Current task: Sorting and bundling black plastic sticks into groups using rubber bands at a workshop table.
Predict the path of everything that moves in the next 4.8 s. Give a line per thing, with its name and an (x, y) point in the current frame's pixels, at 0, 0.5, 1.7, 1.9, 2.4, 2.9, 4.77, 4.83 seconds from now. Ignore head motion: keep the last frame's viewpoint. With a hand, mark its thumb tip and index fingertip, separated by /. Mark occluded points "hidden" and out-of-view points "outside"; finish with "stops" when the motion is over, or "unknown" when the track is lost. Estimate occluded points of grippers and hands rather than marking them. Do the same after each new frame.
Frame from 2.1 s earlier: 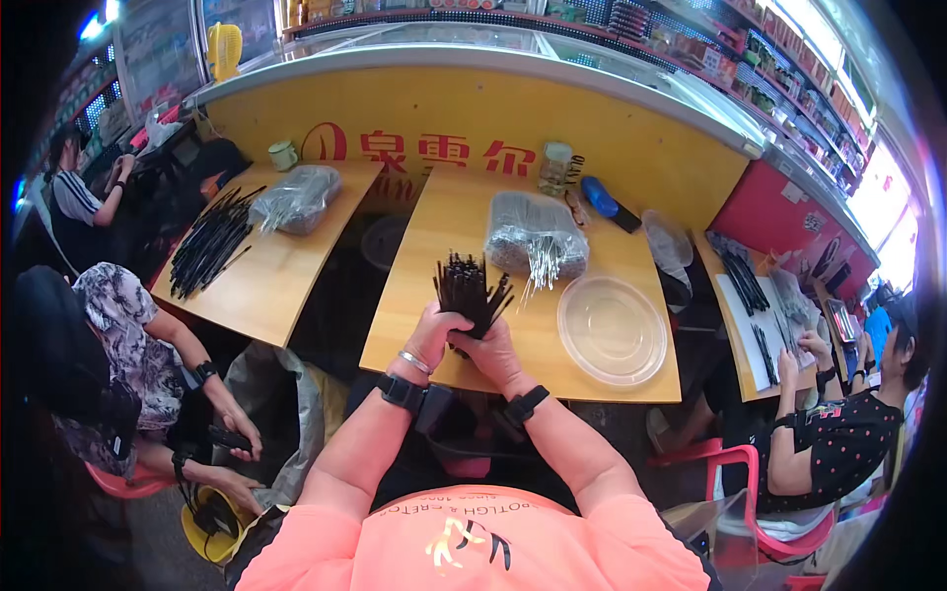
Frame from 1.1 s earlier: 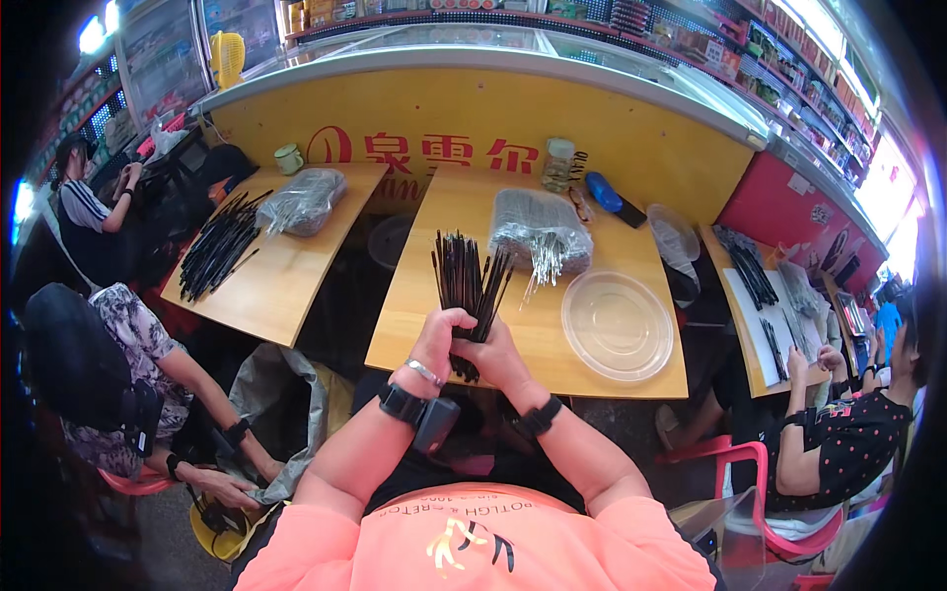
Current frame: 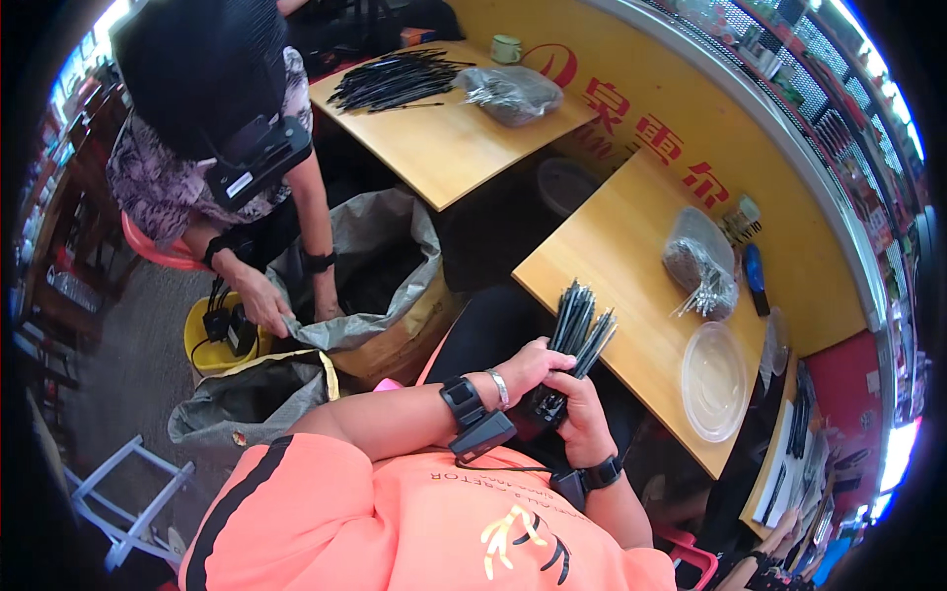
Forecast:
bundle of black plastic sticks: (570, 352) (568, 353) (571, 357) (572, 354) (580, 360) (578, 356) (555, 393) (558, 394)
left hand: (572, 358)/(574, 357) (577, 359)/(573, 354) (577, 366)/(569, 360) (573, 365)/(566, 358) (580, 369)/(566, 357) (579, 356)/(579, 354) (563, 374)/(588, 392) (564, 375)/(590, 393)
right hand: (547, 374)/(543, 359) (551, 372)/(547, 360) (552, 377)/(547, 365) (550, 376)/(546, 364) (560, 377)/(554, 365) (563, 373)/(553, 361) (569, 456)/(557, 434) (583, 459)/(581, 435)

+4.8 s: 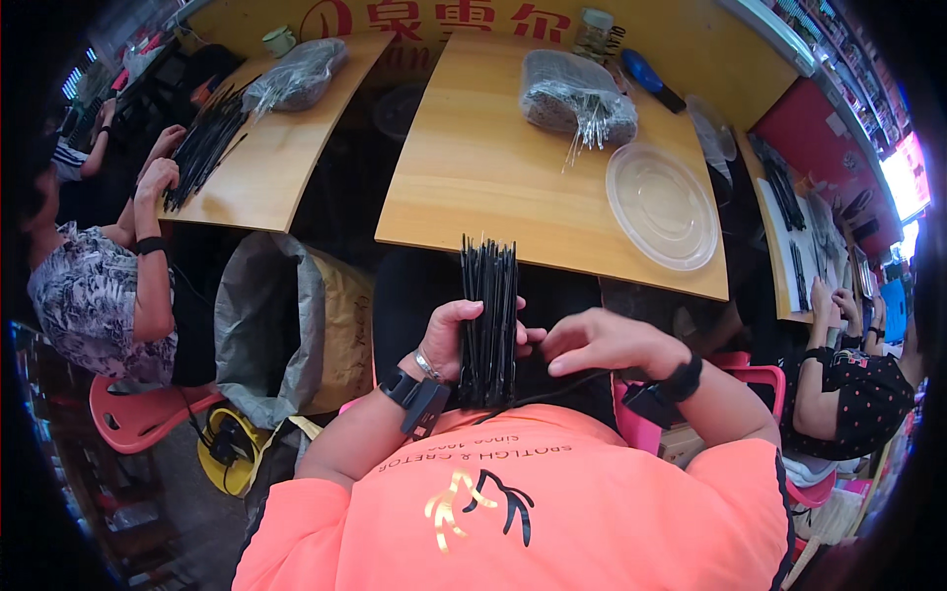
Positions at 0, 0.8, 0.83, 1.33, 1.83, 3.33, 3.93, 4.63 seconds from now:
bundle of black plastic sticks: (488, 324) (521, 354) (520, 354) (520, 338) (486, 241) (320, 346) (329, 350) hidden
left hand: (479, 303)/(523, 302) (531, 320)/(559, 341) (531, 318)/(559, 340) (501, 295)/(552, 322) (397, 269)/(420, 270) (368, 388)/(373, 388) (371, 399)/(376, 403) (358, 393)/(366, 392)
right hand: (557, 371)/(544, 345) (532, 303)/(527, 296) (534, 303)/(530, 297) (542, 285)/(538, 276) (526, 245)/(507, 214) (329, 357)/(335, 348) (338, 375)/(352, 349) (314, 364)/(315, 345)

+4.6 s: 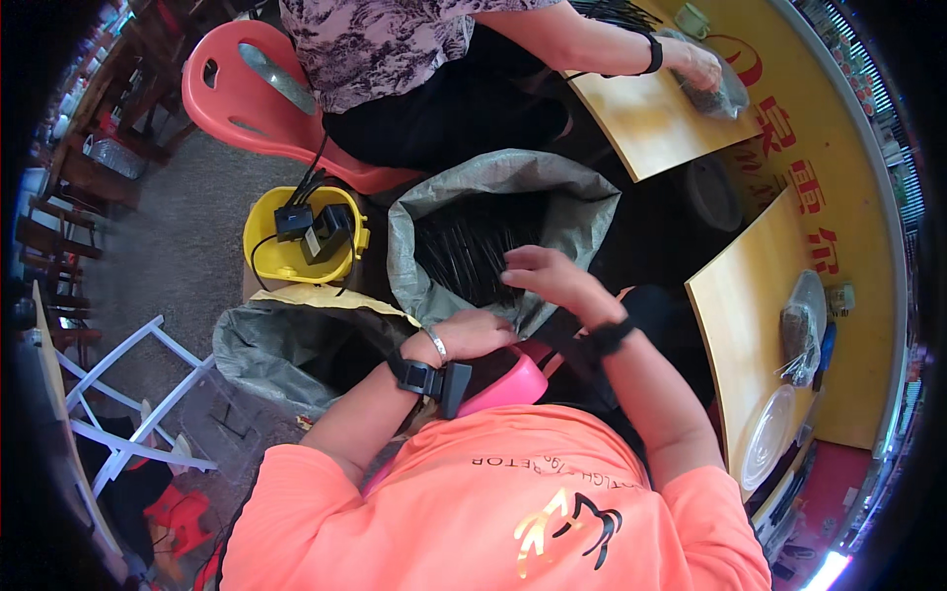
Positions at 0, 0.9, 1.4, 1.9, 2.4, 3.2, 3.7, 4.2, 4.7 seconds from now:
left hand: (513, 339)/(507, 337) (340, 251)/(345, 264) (370, 389)/(369, 391) (372, 364)/(369, 363) (397, 371)/(388, 355) (400, 380)/(391, 363) (396, 375)/(391, 363) (393, 374)/(393, 365) (381, 366)/(389, 360)
right hand: (509, 278)/(513, 258) (600, 328)/(601, 308) (605, 328)/(604, 311) (606, 322)/(606, 311) (603, 321)/(603, 310) stops

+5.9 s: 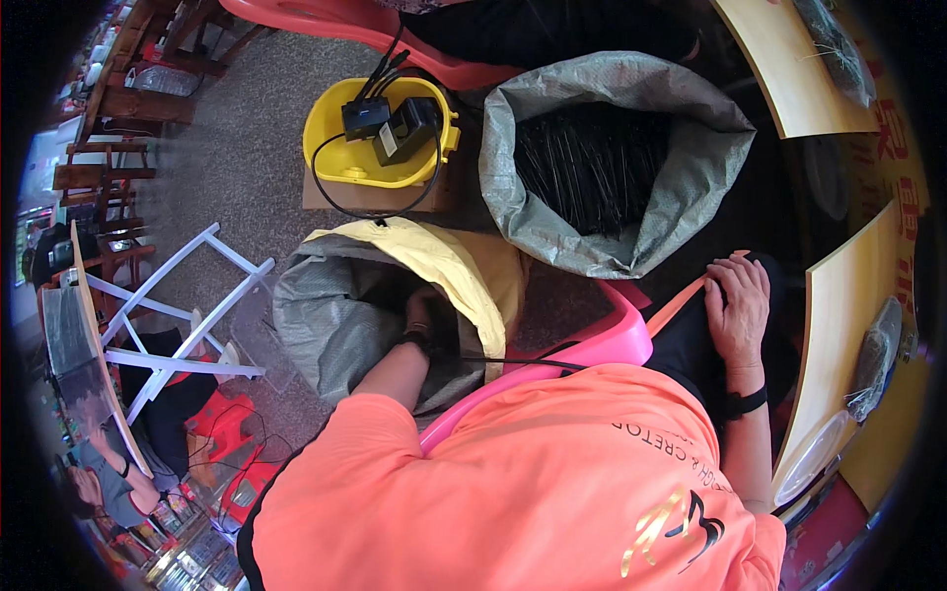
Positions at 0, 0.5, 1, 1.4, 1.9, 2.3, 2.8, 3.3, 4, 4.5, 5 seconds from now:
bundle of black plastic sticks: hidden hidden hidden hidden hidden hidden hidden hidden (409, 302) (379, 297) (351, 307)
yellow woven sack with grey lining: (397, 310) (397, 310) (397, 310) (397, 310) (397, 310) (397, 310) (381, 317) (392, 312) (390, 318) (382, 321) (602, 501)
left hand: (438, 286)/(447, 282) (458, 290)/(458, 285) (468, 285)/(469, 280) (462, 292)/(465, 286) (462, 294)/(466, 287) (458, 291)/(462, 284) (450, 279)/(457, 268) (465, 293)/(470, 285) (415, 318)/(434, 289) (375, 332)/(403, 290) (343, 355)/(383, 294)

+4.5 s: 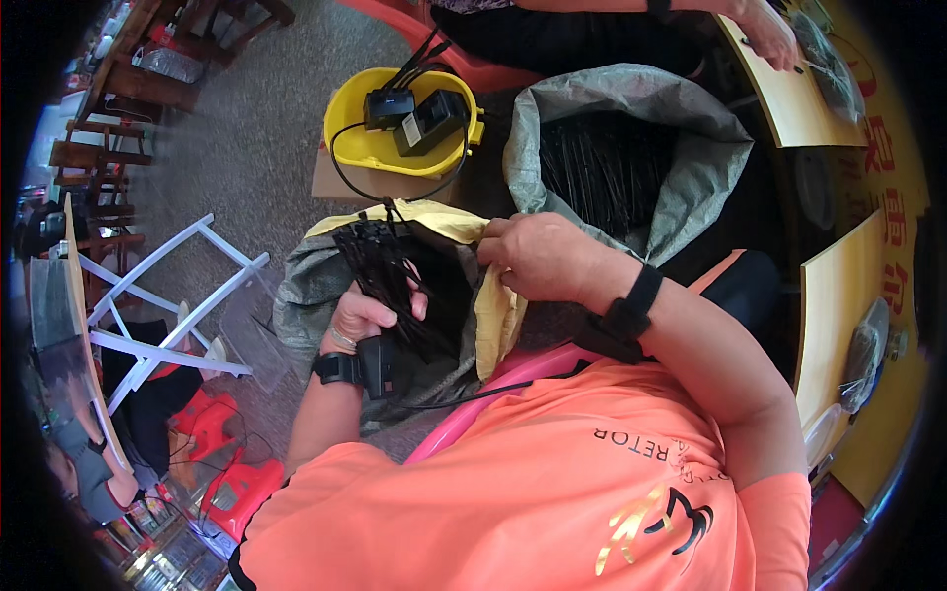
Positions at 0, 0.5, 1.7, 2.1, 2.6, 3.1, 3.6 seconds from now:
bundle of black plastic sticks: (391, 287) (374, 289) (755, 241) (836, 300) (846, 310) (821, 317) (807, 324)
yellow woven sack with grey lining: (397, 310) (673, 459) stops
left hand: (387, 323)/(416, 281) (362, 340)/(406, 277) (770, 200)/(773, 218) (849, 305)/(846, 310) (857, 326)/(859, 324) (830, 316)/(834, 312) (827, 277)/(826, 282)
right hand: (511, 275)/(494, 259) (437, 315)/(405, 188) (807, 258)/(737, 248) (818, 357)/(831, 305) (820, 363)/(854, 329) (812, 354)/(829, 334) (816, 348)/(821, 335)

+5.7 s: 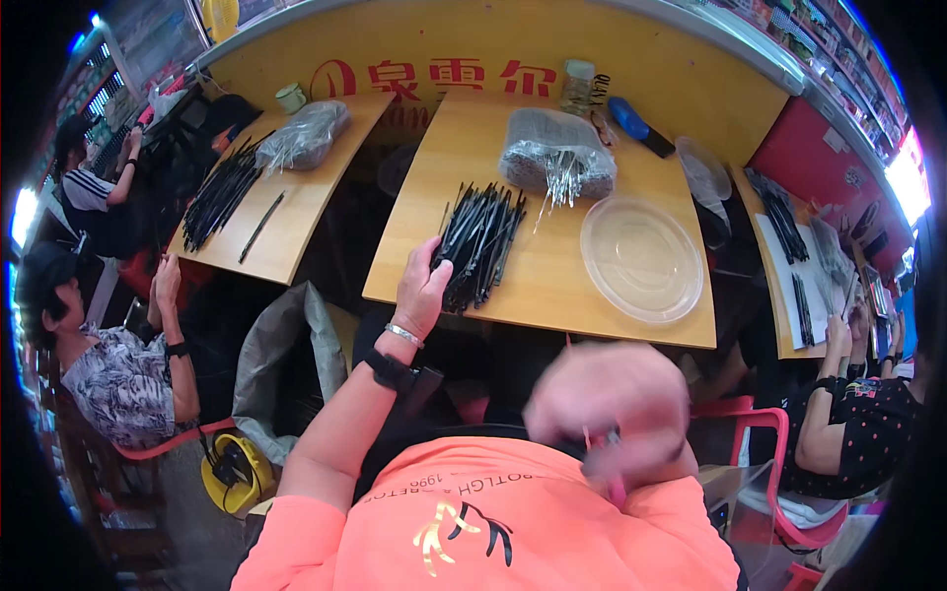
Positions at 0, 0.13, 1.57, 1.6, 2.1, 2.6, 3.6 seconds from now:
single black plastic stick: hidden hidden hidden hidden (487, 226) (494, 211) (442, 277)
left hand: (449, 263)/(440, 239) (446, 259)/(435, 239) (442, 270)/(446, 255) (441, 269)/(446, 254) (435, 267)/(445, 253) (415, 261)/(420, 240) (449, 327)/(465, 325)
right hand: (580, 444)/(561, 410) (690, 580)/outside (496, 249)/(495, 238) (491, 250)/(492, 237) (485, 255)/(493, 239) (488, 266)/(495, 246) (476, 304)/(476, 304)

